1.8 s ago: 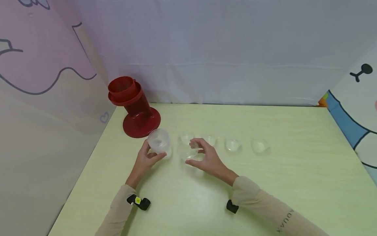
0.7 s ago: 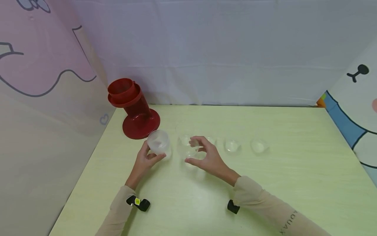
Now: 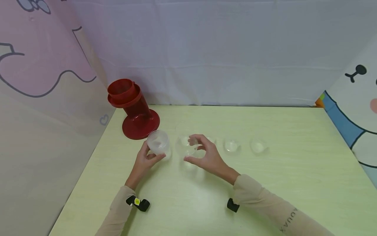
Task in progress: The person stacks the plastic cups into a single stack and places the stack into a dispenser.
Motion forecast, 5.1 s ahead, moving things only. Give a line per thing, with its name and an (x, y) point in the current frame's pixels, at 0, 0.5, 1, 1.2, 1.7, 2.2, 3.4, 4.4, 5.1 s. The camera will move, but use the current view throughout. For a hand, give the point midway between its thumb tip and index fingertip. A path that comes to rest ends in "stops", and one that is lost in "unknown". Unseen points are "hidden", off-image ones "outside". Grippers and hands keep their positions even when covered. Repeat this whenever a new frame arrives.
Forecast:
clear plastic cup: (188, 149) (187, 146) (186, 144) (186, 144) (185, 142) (183, 140) (176, 136) (171, 131) (166, 129)
right hand: (186, 148) (185, 146) (184, 144) (184, 144) (183, 141) (181, 139) (174, 134) (169, 130) (165, 129)

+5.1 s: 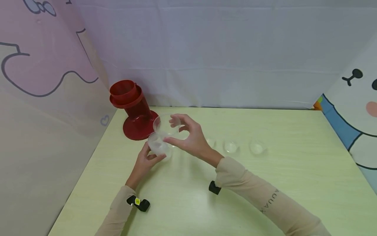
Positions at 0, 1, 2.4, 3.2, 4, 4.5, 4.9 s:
clear plastic cup: (167, 128) (161, 126) (156, 130) (156, 132) (157, 136) (158, 138) (158, 139)
right hand: (167, 128) (160, 126) (154, 127) (156, 130) (156, 134) (158, 136) (158, 137)

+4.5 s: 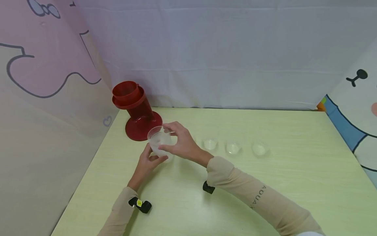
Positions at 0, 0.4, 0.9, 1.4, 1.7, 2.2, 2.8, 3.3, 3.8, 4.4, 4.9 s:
right hand: (159, 136) (160, 138) (162, 140) (163, 141) (164, 141) (168, 141) (176, 138) (183, 137) (185, 140) (186, 144) (188, 141)

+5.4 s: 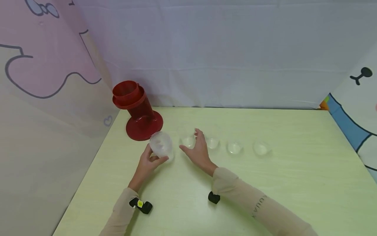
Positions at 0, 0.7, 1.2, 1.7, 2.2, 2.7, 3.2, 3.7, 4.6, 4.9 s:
clear plastic cup: (188, 137) (187, 136) (186, 135) (186, 135) (185, 135) (184, 135) (183, 134) (183, 133) (182, 130) (183, 127)
right hand: (187, 137) (186, 135) (185, 135) (184, 136) (184, 137) (182, 137) (181, 136) (182, 134) (181, 130) (182, 127)

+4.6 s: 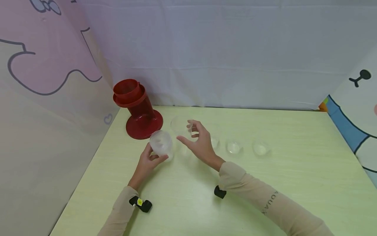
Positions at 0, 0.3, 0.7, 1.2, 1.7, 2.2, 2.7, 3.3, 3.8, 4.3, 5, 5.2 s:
clear plastic cup: (183, 128) (183, 126) (182, 124) (181, 122) (176, 121) (172, 121) (168, 122) (164, 123) (160, 125) (158, 127) (158, 129) (159, 131)
right hand: (181, 129) (182, 126) (182, 125) (179, 122) (176, 122) (172, 122) (168, 123) (164, 124) (161, 126) (160, 127) stops

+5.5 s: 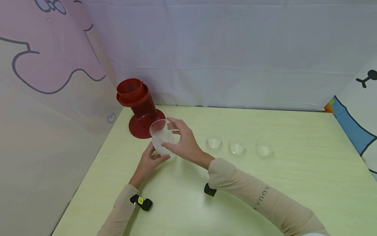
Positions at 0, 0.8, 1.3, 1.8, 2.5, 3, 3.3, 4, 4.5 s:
clear plastic cup: (162, 132) (163, 135) (162, 137) (163, 139) stops
right hand: (163, 131) (163, 134) (163, 135) (163, 137) (164, 138) (165, 139) (166, 140) (172, 142) (177, 143)

